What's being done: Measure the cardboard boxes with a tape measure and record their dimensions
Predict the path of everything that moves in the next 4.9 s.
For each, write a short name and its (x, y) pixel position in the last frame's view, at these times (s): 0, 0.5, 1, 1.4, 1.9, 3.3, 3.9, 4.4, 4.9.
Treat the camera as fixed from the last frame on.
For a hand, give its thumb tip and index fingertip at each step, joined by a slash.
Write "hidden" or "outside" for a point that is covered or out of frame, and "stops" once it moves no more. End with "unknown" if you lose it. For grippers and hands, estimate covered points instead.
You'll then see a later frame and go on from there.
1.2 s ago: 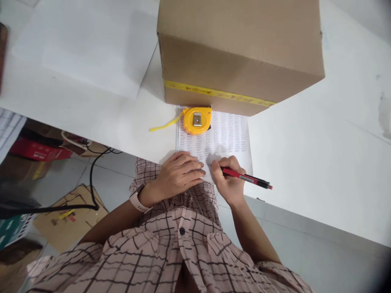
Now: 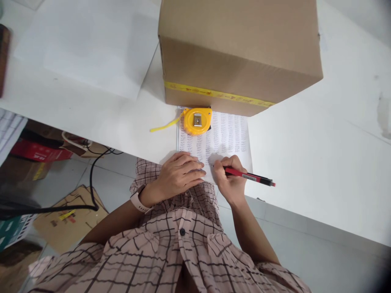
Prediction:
yellow tape measure: (197, 120) (197, 120) (197, 120) (197, 120) (199, 118) outside outside (253, 185) (286, 164)
red and black pen: (246, 175) (246, 174) (247, 174) (254, 175) (244, 146) stops
left hand: (203, 177)/(205, 174) (203, 177)/(205, 174) (204, 177)/(205, 175) (204, 180)/(203, 176) (200, 132)/(201, 104) outside unknown
right hand: (216, 162)/(223, 171) (217, 161)/(224, 171) (218, 161)/(225, 171) (235, 153)/(237, 148) (244, 144)/(238, 131) (306, 4)/(293, 27) outside/(320, 27) outside outside

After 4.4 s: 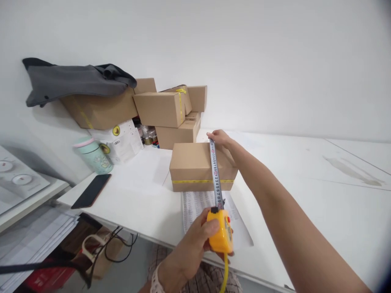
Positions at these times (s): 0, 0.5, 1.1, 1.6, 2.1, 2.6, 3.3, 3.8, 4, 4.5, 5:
cardboard box with yellow tape: (203, 167) (203, 167) (203, 167) (205, 159) (204, 154) (203, 154) (199, 166) stops
yellow tape measure: (220, 231) (230, 214) (171, 188) (177, 175) (217, 235) (219, 236) (200, 246) (204, 251) (205, 260) (194, 200) (200, 199)
red and black pen: (224, 203) (224, 203) (224, 203) (224, 203) (224, 203) (224, 203) (224, 203) (224, 203) (224, 203) (214, 219) (226, 216)
left hand: (219, 222)/(225, 220) (229, 203)/(233, 206) (174, 186)/(169, 178) (183, 173)/(177, 165) (223, 234)/(217, 219) (226, 240)/(218, 220) (206, 259)/(199, 227) (209, 270)/(205, 231) (212, 284)/(211, 235) (201, 212)/(194, 186) (200, 219)/(203, 202)
right hand: (206, 135)/(210, 141) (204, 141)/(209, 145) (243, 147)/(230, 150) (222, 137)/(222, 144) (215, 124)/(216, 139) (209, 132)/(216, 140) (213, 144)/(217, 146) (240, 169)/(227, 166) (259, 175)/(240, 180) (214, 201)/(215, 205) (227, 218)/(222, 217)

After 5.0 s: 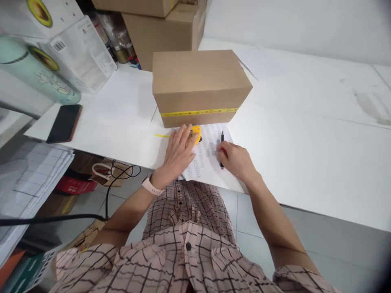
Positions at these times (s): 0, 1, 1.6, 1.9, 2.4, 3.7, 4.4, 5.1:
red and black pen: (222, 150) (231, 176) (231, 173) (231, 173) (233, 173) (234, 170) (234, 170) (240, 162)
left hand: (194, 153)/(198, 138) (205, 183)/(204, 175) stops
right hand: (222, 152)/(217, 151) (206, 166)/(210, 168) (206, 166)/(214, 174) (207, 166)/(214, 175) (208, 166)/(215, 174) (210, 165)/(217, 172) (211, 164)/(217, 172) (229, 154)/(229, 152)

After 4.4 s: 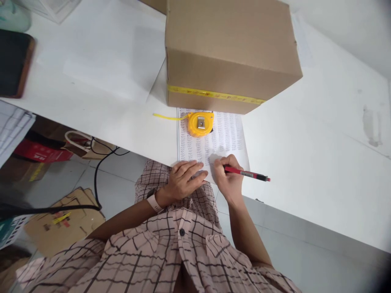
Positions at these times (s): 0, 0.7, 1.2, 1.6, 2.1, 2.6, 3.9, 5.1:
yellow tape measure: (200, 124) (200, 124) (200, 124) (200, 124) (200, 124) (200, 124) outside outside
red and black pen: (243, 173) (250, 164) (220, 156) stops
left hand: (206, 180)/(206, 174) (203, 178)/(206, 174) (216, 227)/(211, 219) unknown
right hand: (217, 161)/(222, 170) (239, 152)/(239, 150) (210, 202)/(197, 189) (166, 266)/(158, 228) (213, 230)/(218, 221) (245, 206)/(253, 177) outside (290, 21)/(284, 44)

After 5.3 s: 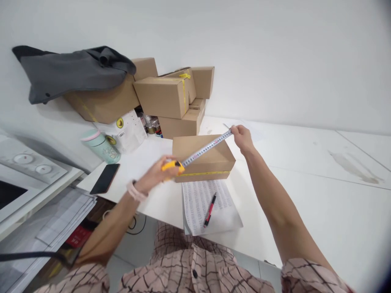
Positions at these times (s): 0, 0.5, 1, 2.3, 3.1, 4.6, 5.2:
cardboard box with yellow tape: (202, 158) (202, 158) (202, 158) (212, 154) (207, 149) (209, 165) (200, 161)
yellow tape measure: (173, 168) (212, 202) (220, 201) (177, 153) (202, 210) (159, 173) (172, 188)
left hand: (181, 168)/(179, 159) (215, 190)/(213, 187) (225, 191)/(221, 189) (183, 149)/(178, 145) (210, 203)/(207, 197) (154, 167)/(159, 167) (170, 180)/(172, 179)
right hand: (229, 127)/(228, 133) (204, 133)/(206, 137) (203, 134)/(206, 139) (238, 136)/(238, 140) (230, 137)/(219, 125) (233, 157)/(240, 149) (230, 162)/(225, 156)

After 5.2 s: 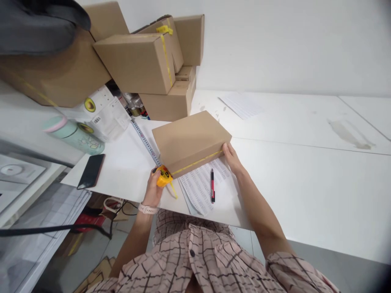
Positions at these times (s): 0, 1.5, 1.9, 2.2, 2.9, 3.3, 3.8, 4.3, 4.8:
cardboard box with yellow tape: (192, 144) (253, 139) stops
yellow tape measure: (164, 177) (200, 227) (201, 202) (188, 167) stops
red and black pen: (213, 185) (213, 185) (213, 185) (242, 192) (261, 211) (262, 216) (259, 220) stops
left hand: (160, 169)/(162, 167) (202, 245)/(210, 212) (204, 217)/(204, 176) (193, 175)/(189, 153) (227, 222)/(236, 216) (226, 219)/(235, 215) stops
right hand: (225, 143)/(219, 136) (292, 197)/(295, 191) (243, 197)/(242, 194) (239, 188)/(248, 183) (260, 199)/(251, 200) (242, 201)/(242, 203) (241, 204)/(245, 212) stops

